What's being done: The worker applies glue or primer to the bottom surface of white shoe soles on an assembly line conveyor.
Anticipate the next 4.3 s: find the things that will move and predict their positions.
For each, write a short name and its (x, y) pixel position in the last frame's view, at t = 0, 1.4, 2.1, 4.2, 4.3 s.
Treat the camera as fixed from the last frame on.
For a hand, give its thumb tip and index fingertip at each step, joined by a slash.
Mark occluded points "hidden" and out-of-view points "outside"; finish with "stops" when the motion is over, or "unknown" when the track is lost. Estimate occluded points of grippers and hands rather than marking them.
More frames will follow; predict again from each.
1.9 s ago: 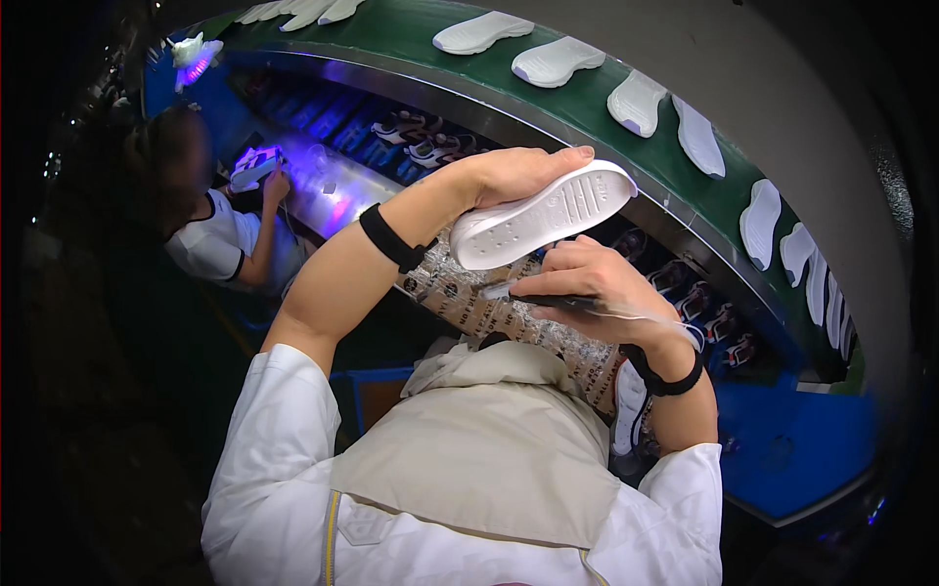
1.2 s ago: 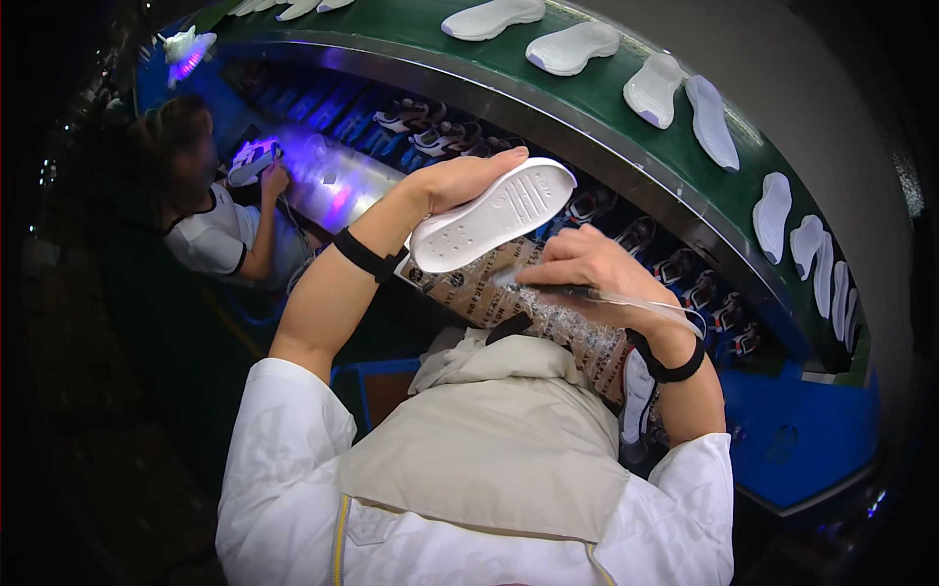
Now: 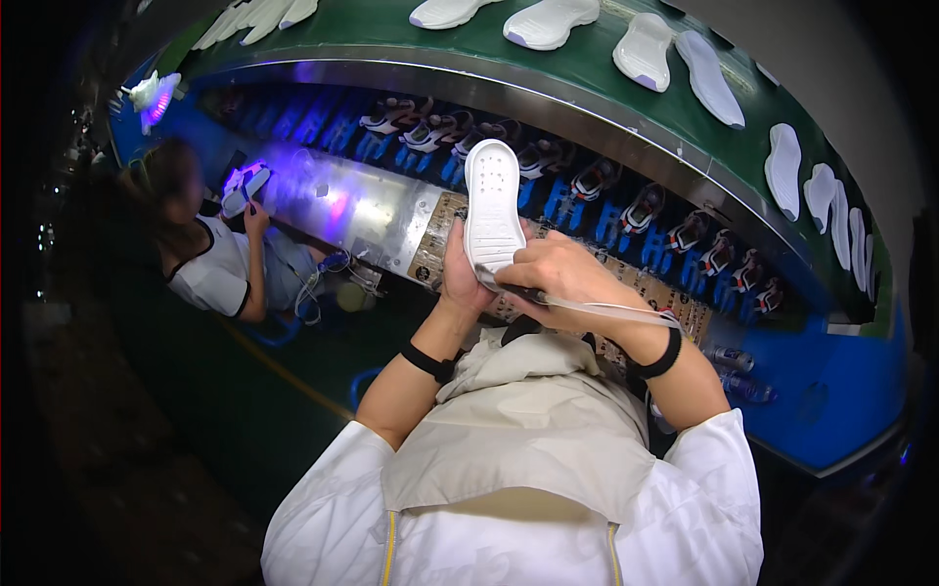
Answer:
glue brush with black handle and feed tube: (536, 296) (518, 270) (536, 299) (579, 260) (580, 258)
white shoe sole: (493, 209) (472, 180) (454, 144) (385, 24) (386, 16)
left hand: (462, 219)/(511, 205) (433, 193)/(490, 165) (392, 160)/(474, 127) (350, 44)/(420, 29) (349, 41)/(412, 27)
right hand: (517, 288)/(506, 273) (509, 277)/(482, 253) (526, 309)/(499, 290) (578, 273)/(566, 246) (576, 270)/(565, 243)

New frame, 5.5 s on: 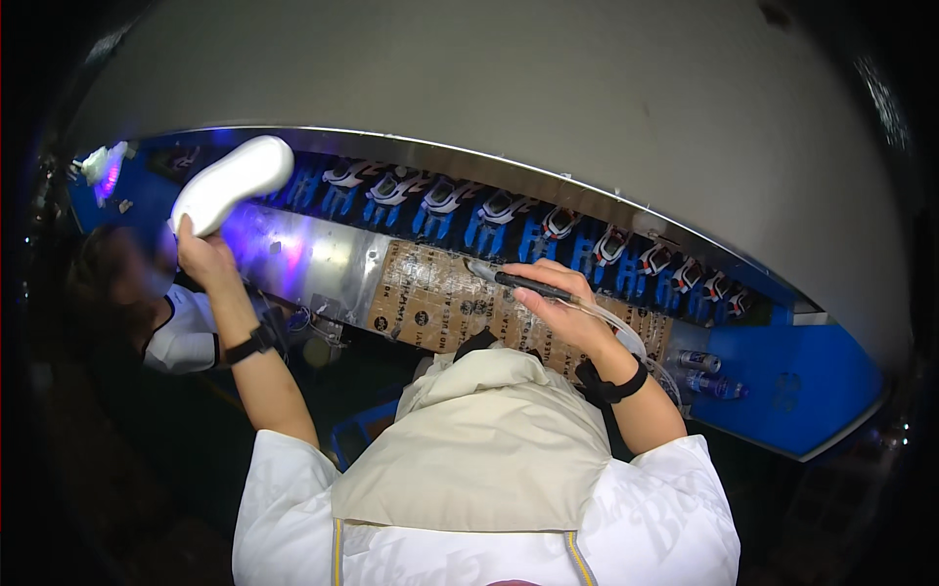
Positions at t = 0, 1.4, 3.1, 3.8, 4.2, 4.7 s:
glue brush with black handle and feed tube: (525, 284) (472, 289) (478, 334) (467, 339) (494, 294) (466, 266)
white shoe sole: (232, 183) (428, 307) (431, 268) (404, 276) (354, 284) (414, 282)
left hand: (184, 213)/(190, 200) (348, 250)/(416, 224) (475, 158)/(482, 206) (422, 184)/(455, 217) (302, 274)/(343, 247) (400, 292)/(433, 278)
right hand: (515, 296)/(510, 272) (464, 314)/(449, 291) (487, 343)/(451, 333) (473, 352)/(441, 342) (488, 304)/(473, 287) (452, 270)/(449, 259)

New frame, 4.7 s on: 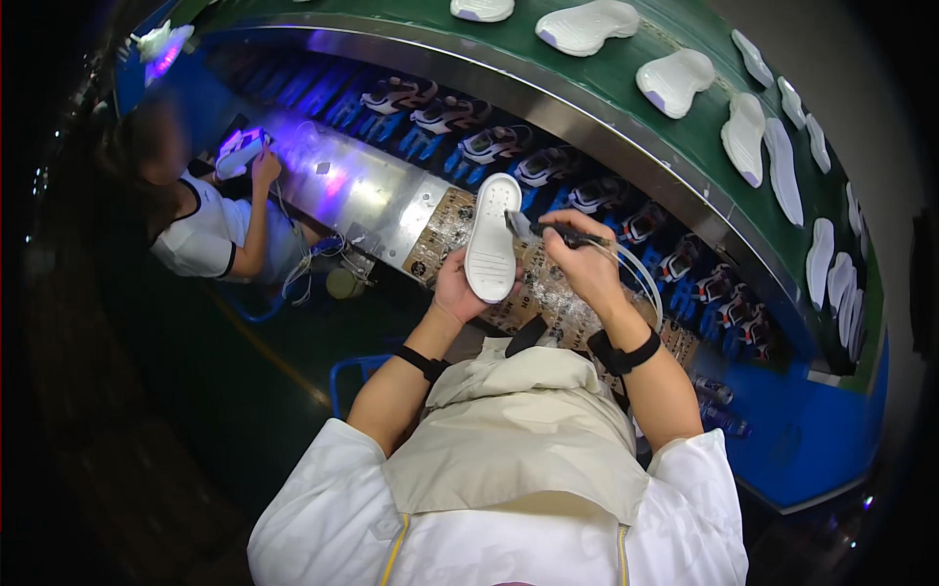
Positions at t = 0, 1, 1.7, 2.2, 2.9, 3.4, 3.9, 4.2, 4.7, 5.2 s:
glue brush with black handle and feed tube: (562, 234) (525, 232) (529, 234) (521, 307) (542, 335) (553, 313) (549, 310) (521, 273) (525, 299) (556, 290)
white shoe sole: (493, 237) (491, 216) (468, 202) (434, 179) (463, 145) (548, 190) (525, 198) (458, 166) (448, 171) (403, 212)
left hand: (466, 245)/(503, 241) (463, 218)/(514, 203) (433, 207)/(485, 187) (398, 190)/(489, 183) (387, 156)/(514, 164) (501, 160)/(537, 192) (487, 161)/(522, 190) (423, 169)/(496, 151) (415, 172)/(483, 158) (380, 218)/(412, 213)
right hand: (547, 234)/(545, 223) (520, 238)/(515, 207) (510, 265)/(493, 235) (509, 332)/(481, 312) (537, 343)/(506, 323) (547, 314)/(522, 289) (541, 317)/(518, 292) (507, 297)/(500, 262) (507, 327)/(493, 300) (549, 308)/(536, 284)

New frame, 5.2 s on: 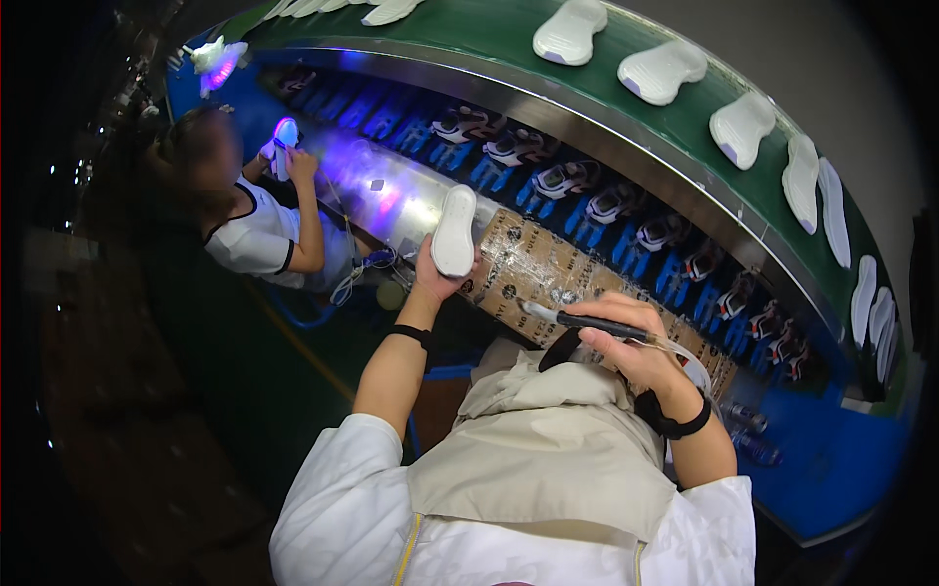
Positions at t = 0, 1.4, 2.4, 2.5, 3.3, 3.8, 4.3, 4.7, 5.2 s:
glue brush with black handle and feed tube: (590, 322) (658, 266) (577, 265) (593, 252) (631, 207) (636, 277) (627, 329) (615, 333) (607, 316)
white shoe sole: (455, 230) (433, 226) stops
white shoe sole: (393, 10) (353, 161) (552, 313) (565, 317) (771, 252) (685, 199) (640, 292) (604, 248) (575, 261)
left hand: (432, 235)/(463, 232) (384, 108)/(393, 124) (486, 221)/(559, 219) (488, 222)/(564, 223) (574, 96)/(639, 127) (530, 97)/(607, 132) (494, 132)/(609, 167) (596, 153)/(633, 185) (600, 186)/(598, 216)
right hand: (581, 340)/(571, 315) (650, 269)/(647, 251) (567, 271)/(559, 241) (574, 268)/(567, 236) (600, 238)/(600, 197) (611, 297)/(605, 260) (609, 348)/(592, 319) (602, 348)/(583, 326) (607, 328)/(585, 300)

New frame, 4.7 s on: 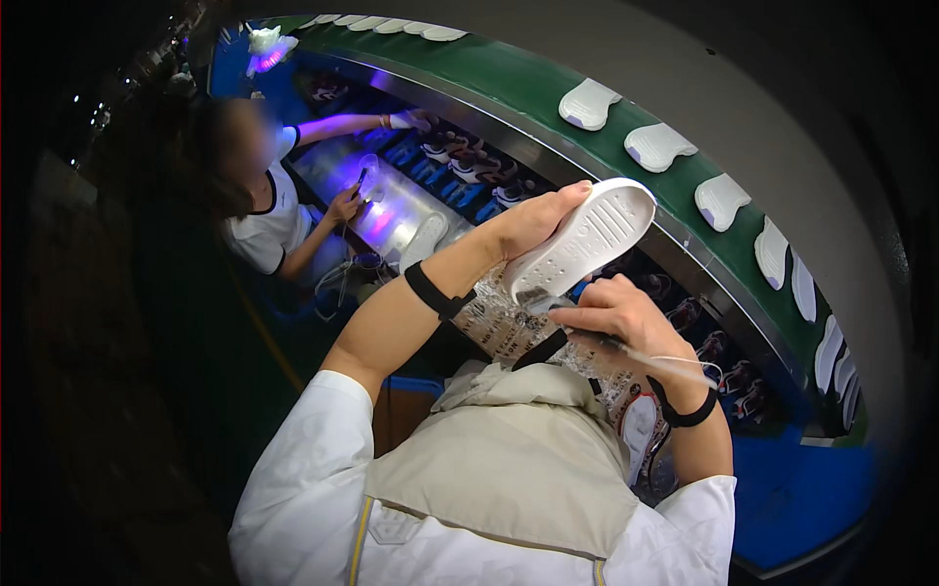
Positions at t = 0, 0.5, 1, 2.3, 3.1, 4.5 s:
glue brush with black handle and feed tube: (584, 328) (578, 315) (570, 313) (556, 334) (557, 292) (569, 331)
white shoe sole: (581, 240) (559, 261) (522, 271) (539, 267) (531, 258) (528, 198)
left hand: (583, 184)/(610, 216) (582, 216)/(577, 246) (539, 224)/(548, 254) (511, 273)/(549, 270) (498, 263)/(543, 259) (474, 192)/(553, 206)
right hand: (571, 342)/(557, 319) (577, 328)/(561, 298) (565, 329)/(547, 305) (549, 337)/(543, 320) (545, 297)/(537, 272) (557, 357)/(535, 335)

